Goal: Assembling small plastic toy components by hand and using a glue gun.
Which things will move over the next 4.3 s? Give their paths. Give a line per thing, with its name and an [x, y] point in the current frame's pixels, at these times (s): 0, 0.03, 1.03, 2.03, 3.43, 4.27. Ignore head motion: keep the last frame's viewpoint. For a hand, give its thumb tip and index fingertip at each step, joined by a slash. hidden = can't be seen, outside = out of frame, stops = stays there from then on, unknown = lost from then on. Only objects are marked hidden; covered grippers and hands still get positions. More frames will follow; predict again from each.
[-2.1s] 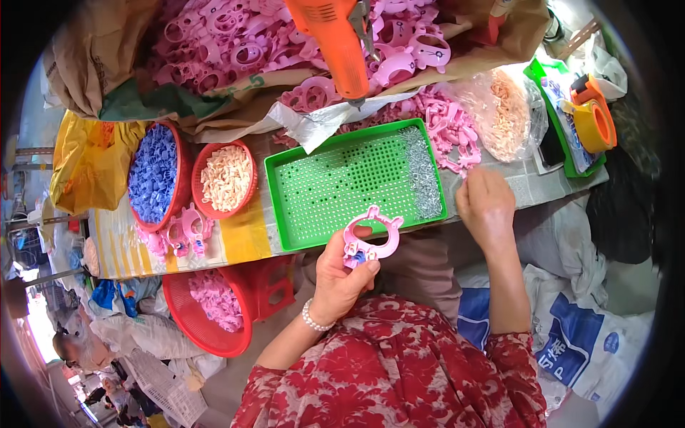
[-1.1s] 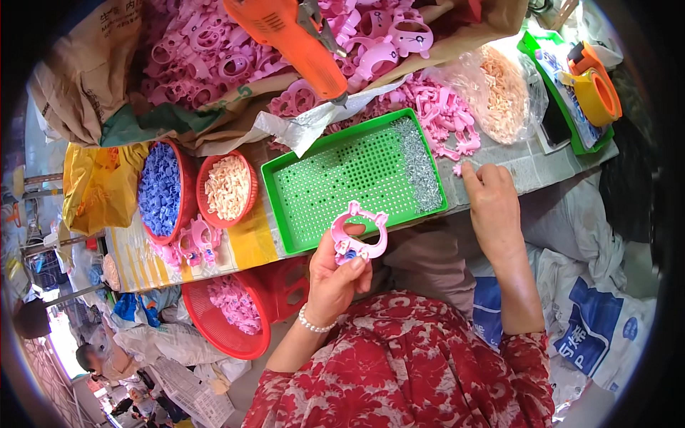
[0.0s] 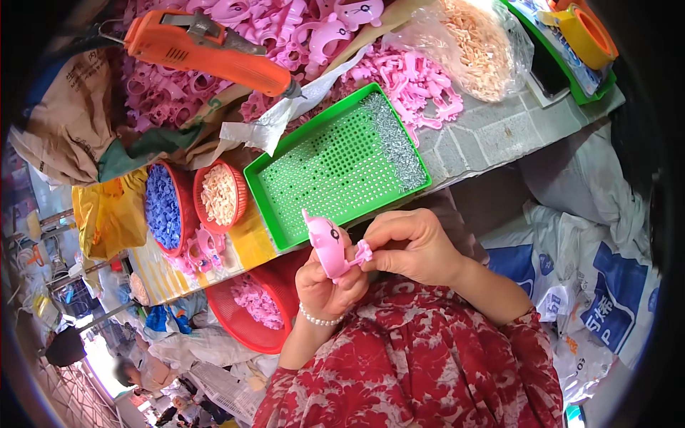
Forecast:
pink bear-shaped toy shell: [327, 246] [329, 247] [346, 236] [360, 218] [372, 232] [378, 242]
small pink toy arm: [361, 255] [362, 255] [371, 243] [446, 150] stops
left hand: [316, 269]/[342, 244] [317, 269]/[343, 243] [332, 263]/[359, 226] [363, 250]/[354, 215] [373, 261]/[365, 232] [375, 267]/[369, 239]
right hand: [367, 265]/[366, 253] [367, 267]/[367, 254] [373, 257]/[372, 250] [384, 260]/[377, 250] [392, 262]/[376, 259] [397, 275]/[378, 267]

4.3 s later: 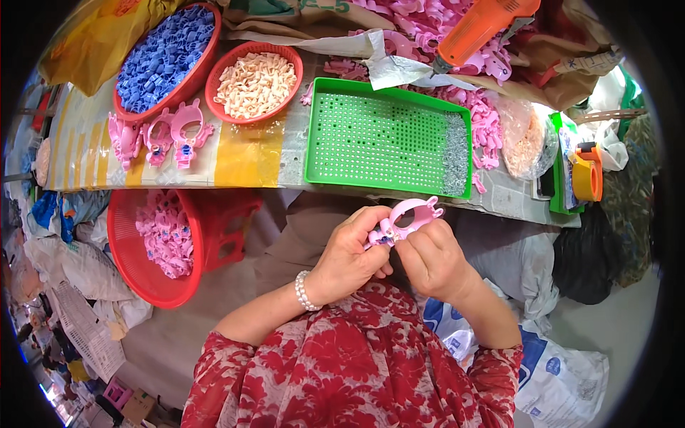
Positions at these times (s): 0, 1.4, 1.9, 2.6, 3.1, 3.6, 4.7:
pink bear-shaped toy shell: [405, 221] [384, 218] [382, 210] [385, 207] [394, 204] [386, 203] [349, 194]
small cream plastic peg: hidden hidden hidden hidden [423, 231] [442, 211] hidden
left hand: [390, 244]/[395, 216] [369, 217]/[379, 207] [365, 212]/[378, 206] [344, 198]/[381, 202] [371, 226]/[386, 200] [366, 226]/[380, 200] [327, 213]/[342, 188]
right hand: [409, 258]/[404, 244] [533, 192]/[536, 190] [515, 138]/[518, 140] [533, 139]/[535, 141] [425, 240]/[429, 231] [450, 218]/[453, 219] [387, 101]/[384, 94]

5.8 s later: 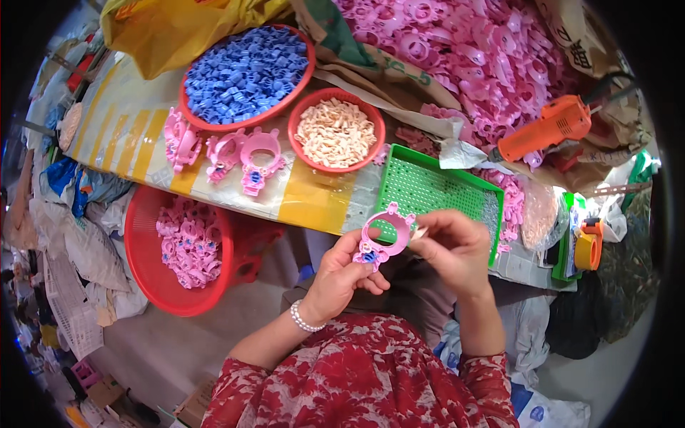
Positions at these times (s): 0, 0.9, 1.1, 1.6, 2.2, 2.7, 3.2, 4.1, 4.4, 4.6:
pink bear-shaped toy shell: [383, 235] [407, 244] [409, 246] [411, 250] [409, 253] [418, 261] [423, 264] [412, 263] stops
small cream plastic peg: [418, 232] [411, 264] [408, 264] [409, 269] [406, 272] [412, 277] hidden hidden hidden hidden
left hand: [370, 266]/[377, 233] [393, 271]/[394, 236] [397, 273]/[397, 238] [400, 277]/[400, 242] [394, 279]/[401, 247] [401, 283]/[409, 253] [403, 288]/[412, 254] [408, 281]/[407, 257] [410, 282]/[409, 257] [412, 283]/[413, 256]
right hand: [415, 240]/[419, 223] [419, 269]/[424, 268] [416, 267]/[422, 268] [419, 262]/[426, 271] [445, 263]/[448, 256] [422, 280]/[450, 241] [421, 282]/[432, 250] [510, 254]/[514, 248] [502, 249]/[506, 246] [506, 257]/[506, 260]

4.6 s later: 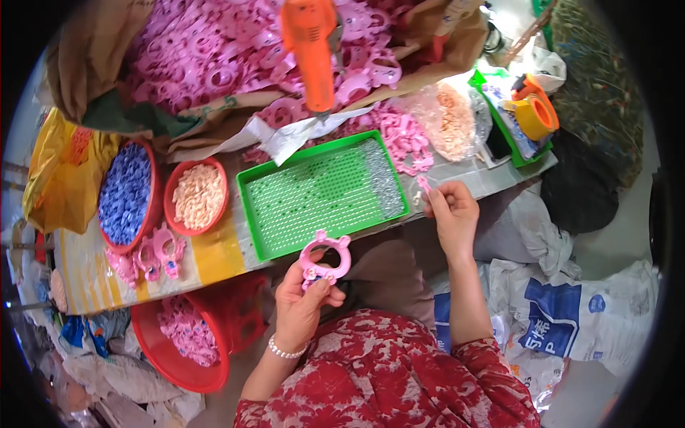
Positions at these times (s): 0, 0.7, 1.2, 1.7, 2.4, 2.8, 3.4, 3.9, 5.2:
pink bear-shaped toy shell: [324, 260] [323, 268] [335, 276] [322, 272] [329, 273] [329, 272] [326, 270] [323, 269] [319, 276]
small pink toy arm: [425, 186] [390, 235] [362, 272] [348, 272] [349, 274] [351, 287] [350, 278] [348, 270] [339, 288]
left hand: [324, 280]/[319, 253] [324, 289]/[320, 257] [334, 293]/[330, 260] [318, 291]/[328, 262] [324, 294]/[335, 266] [319, 292]/[335, 266] [321, 290]/[331, 266] [322, 289]/[324, 264] [307, 294]/[327, 269]
right hand: [432, 190]/[435, 193] [350, 287]/[347, 273] [364, 286]/[359, 277] [349, 281]/[345, 272] [351, 288]/[345, 278] [351, 297]/[351, 288] [348, 288]/[347, 283] [347, 276]/[345, 278] [339, 298]/[343, 290]

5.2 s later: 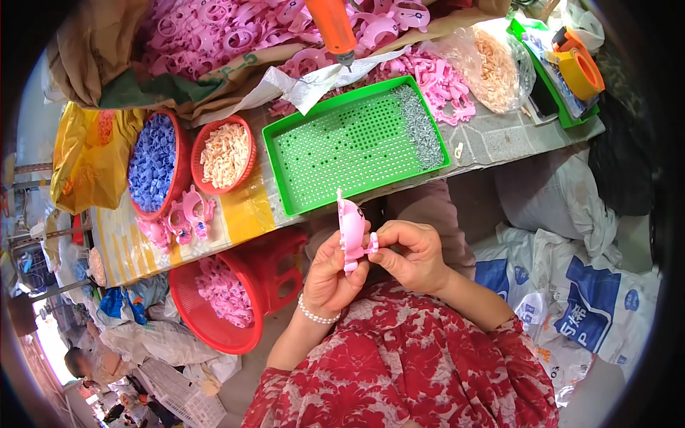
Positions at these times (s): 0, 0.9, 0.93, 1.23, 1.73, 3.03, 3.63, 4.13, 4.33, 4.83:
pink bear-shaped toy shell: [351, 231] [341, 226] [341, 223] [329, 220] [323, 222] [350, 220] [358, 207] [362, 206] stops
small pink toy arm: [371, 245] [370, 226] [370, 224] [355, 220] [349, 216] hidden hidden hidden hidden hidden
orange electric screwdriver: [332, 21] [332, 21] [332, 21] [332, 21] outside [432, 62] [460, 66] [424, 221] [410, 211] [404, 218]
left hand: [336, 251]/[360, 224] [340, 250]/[345, 222] [340, 248]/[344, 221] [330, 244]/[331, 219] [326, 240]/[323, 217] [354, 247]/[348, 221] [366, 239]/[355, 212] [372, 236]/[360, 209] stops
right hand: [371, 256]/[376, 247] [369, 237]/[373, 236] [370, 236]/[374, 235] [395, 146]/[399, 135] [354, 32]/[349, 3] [392, 83]/[405, 72] [411, 101]/[417, 76] [410, 310]/[386, 200] [402, 300]/[385, 198] [370, 275]/[376, 205]

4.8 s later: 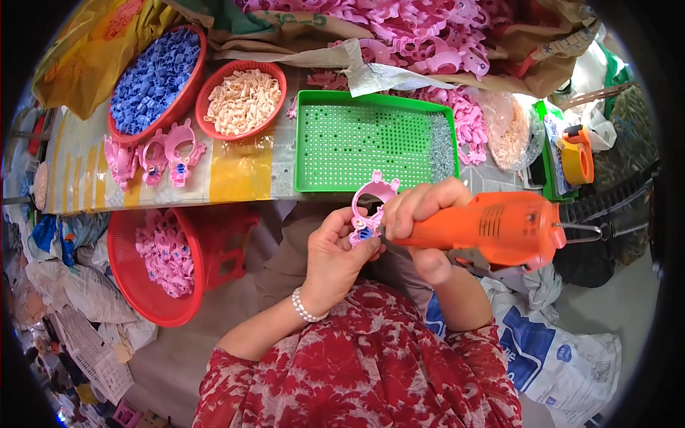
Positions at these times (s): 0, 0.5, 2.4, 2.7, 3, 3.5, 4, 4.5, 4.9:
pink bear-shaped toy shell: [372, 208] [370, 207] [375, 254] [339, 292] [327, 294] [333, 295] [365, 275] [381, 255] [378, 243]
small pink toy arm: hidden hidden [409, 257] [374, 316] [360, 320] [365, 318] [393, 294] hidden hidden
small pink toy arm: hidden hidden [426, 214] [398, 250] [386, 274] [378, 271] [382, 249] [372, 229] [368, 219]
orange electric screwdriver: [482, 226] [514, 221] [434, 31] [434, 31] [434, 31] [434, 31] [434, 31] [434, 31] [453, 20]
left hand: [376, 237]/[368, 209] [373, 239]/[365, 211] [360, 256]/[380, 245] [340, 278]/[356, 275] [331, 273]/[355, 271] [324, 267]/[350, 260] [345, 283]/[376, 238] [360, 268]/[377, 231] [361, 257]/[373, 229]
right hand: [423, 270]/[425, 208] [456, 287]/[446, 202] [423, 223]/[425, 206] [395, 265]/[398, 242] [382, 293]/[389, 270] [375, 297]/[386, 274] [377, 276]/[383, 260] [411, 210]/[418, 210] [460, 39]/[447, 14]

